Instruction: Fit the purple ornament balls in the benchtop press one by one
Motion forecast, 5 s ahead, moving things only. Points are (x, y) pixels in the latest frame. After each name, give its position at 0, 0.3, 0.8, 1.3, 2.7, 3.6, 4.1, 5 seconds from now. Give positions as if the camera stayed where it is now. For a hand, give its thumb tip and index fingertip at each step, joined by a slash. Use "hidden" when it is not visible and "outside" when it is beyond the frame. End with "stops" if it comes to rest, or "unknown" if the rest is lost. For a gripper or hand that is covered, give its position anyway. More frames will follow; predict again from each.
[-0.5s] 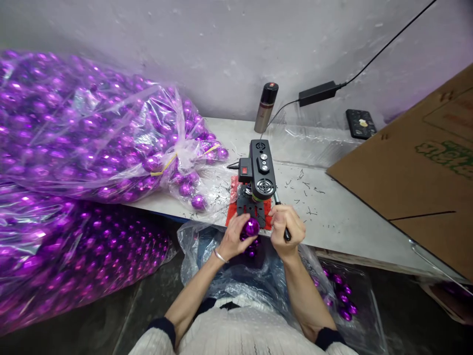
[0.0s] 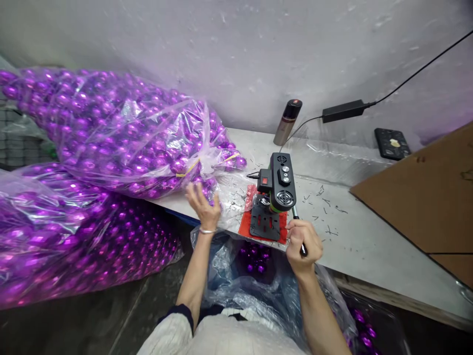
shiny purple ornament ball: hidden hidden hidden hidden hidden (243, 196) (238, 232) (259, 214)
clear bag of purple balls with yellow tie: (129, 133) (127, 135) (117, 135) (102, 133) (122, 137) (157, 144) stops
left hand: (213, 191)/(196, 181) (173, 181)/(160, 186) (163, 190)/(149, 193) (169, 180)/(145, 183) (191, 176)/(176, 175) (244, 201)/(244, 188) (232, 227)/(237, 223) (266, 221)/(257, 204)
right hand: (294, 228)/(286, 240) (290, 228)/(288, 230) (208, 198)/(220, 181) (198, 140)/(202, 134) (193, 160)/(205, 143) (246, 281)/(240, 274) (254, 277)/(244, 268) (263, 279)/(254, 271)

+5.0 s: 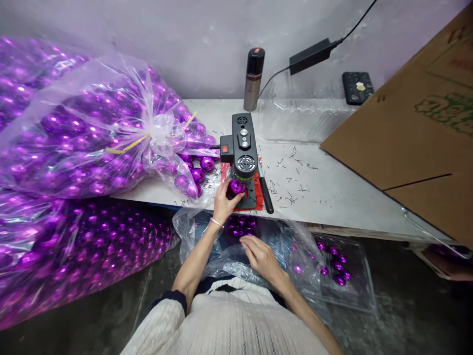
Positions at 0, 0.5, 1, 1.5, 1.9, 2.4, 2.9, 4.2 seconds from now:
shiny purple ornament ball: (236, 188) (242, 189) (243, 189) (243, 189) (243, 189) (244, 201) hidden hidden
shiny purple ornament ball: hidden hidden hidden hidden hidden hidden (207, 164) (236, 187)
black press lever handle: (266, 195) (266, 195) (267, 201) (264, 207) (262, 206) (270, 198) stops
left hand: (243, 193)/(233, 179) (249, 197)/(238, 180) (250, 197)/(241, 180) (250, 197)/(241, 181) (250, 197)/(241, 181) (246, 209)/(242, 192) (209, 164)/(206, 161) (243, 193)/(234, 179)
right hand: (246, 245)/(237, 241) (271, 219)/(282, 204) (256, 204)/(251, 200) (258, 211)/(254, 211) (256, 213)/(252, 213) (263, 190)/(257, 202) (261, 197)/(255, 207) (263, 192)/(255, 204)

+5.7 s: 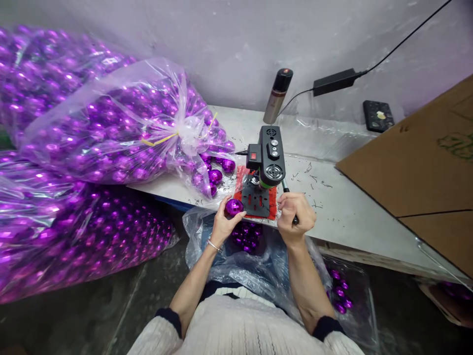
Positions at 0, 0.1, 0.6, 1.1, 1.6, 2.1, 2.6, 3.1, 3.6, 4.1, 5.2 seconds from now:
shiny purple ornament ball: (234, 208) (235, 209) (238, 206) (244, 195) (247, 191) (254, 193) (255, 195) stops
black press lever handle: (292, 209) (291, 209) (291, 210) (294, 207) (292, 208) (291, 209) (291, 210) (291, 211) (282, 216) stops
left hand: (244, 212)/(231, 197) (246, 213)/(234, 197) (236, 202)/(237, 196) (248, 196)/(239, 188) (248, 192)/(242, 186) (261, 201)/(251, 186) (262, 202)/(252, 188) stops
right hand: (284, 201)/(277, 211) (284, 201)/(277, 211) (284, 200)/(277, 211) (287, 198)/(278, 208) (285, 198)/(278, 210) (284, 200)/(277, 211) (285, 201)/(277, 211) (283, 204)/(275, 212) (279, 214)/(270, 217) stops

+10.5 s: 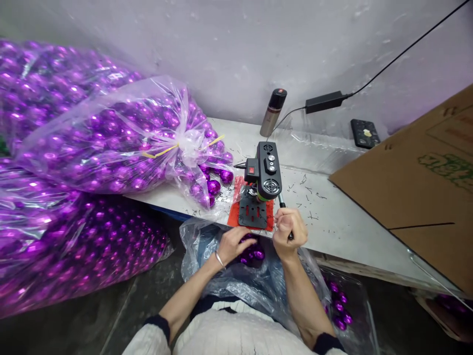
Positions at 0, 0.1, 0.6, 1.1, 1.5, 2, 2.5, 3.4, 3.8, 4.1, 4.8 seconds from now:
shiny purple ornament ball: hidden hidden (228, 173) (235, 202) (235, 209) (249, 203) (255, 207) (254, 207) (254, 208) (250, 222) hidden
left hand: (254, 241)/(252, 233) (240, 208)/(242, 207) (231, 180)/(228, 168) (235, 203)/(231, 193) (234, 206)/(235, 204) (256, 210)/(246, 196) (261, 216)/(254, 198) (260, 217)/(253, 199) (261, 217)/(254, 199) (255, 234)/(249, 212) (224, 189)/(221, 175)
right hand: (282, 217)/(275, 229) (282, 217)/(275, 228) (281, 216)/(274, 227) (282, 216)/(275, 227) (283, 216)/(275, 226) (285, 212)/(278, 225) (283, 215)/(276, 225) (276, 229)/(268, 230) (280, 228)/(271, 232) (289, 212)/(280, 225) (283, 216)/(275, 227)

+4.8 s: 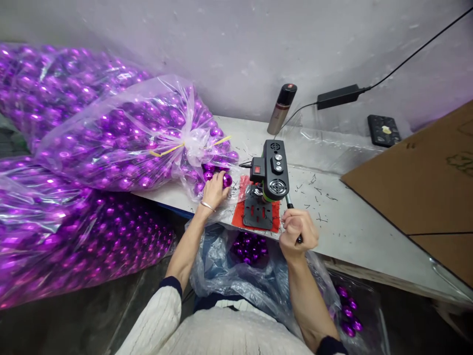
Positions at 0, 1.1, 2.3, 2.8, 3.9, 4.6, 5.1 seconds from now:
shiny purple ornament ball: (225, 180) (255, 207) (252, 203) (254, 204) (261, 208) (261, 208) (260, 223)
black press lever handle: (296, 228) (300, 223) (299, 225) (299, 226) (288, 232) (284, 231) (299, 227)
left hand: (229, 188)/(227, 174) (261, 215)/(251, 201) (254, 210)/(248, 196) (256, 212)/(251, 197) (266, 218)/(260, 199) (266, 217)/(260, 199) (262, 234)/(261, 215)
right hand: (290, 219)/(281, 230) (295, 211)/(285, 224) (291, 215)/(283, 225) (291, 215)/(283, 225) (283, 230)/(275, 233) (279, 233)/(272, 233) (296, 216)/(287, 229)

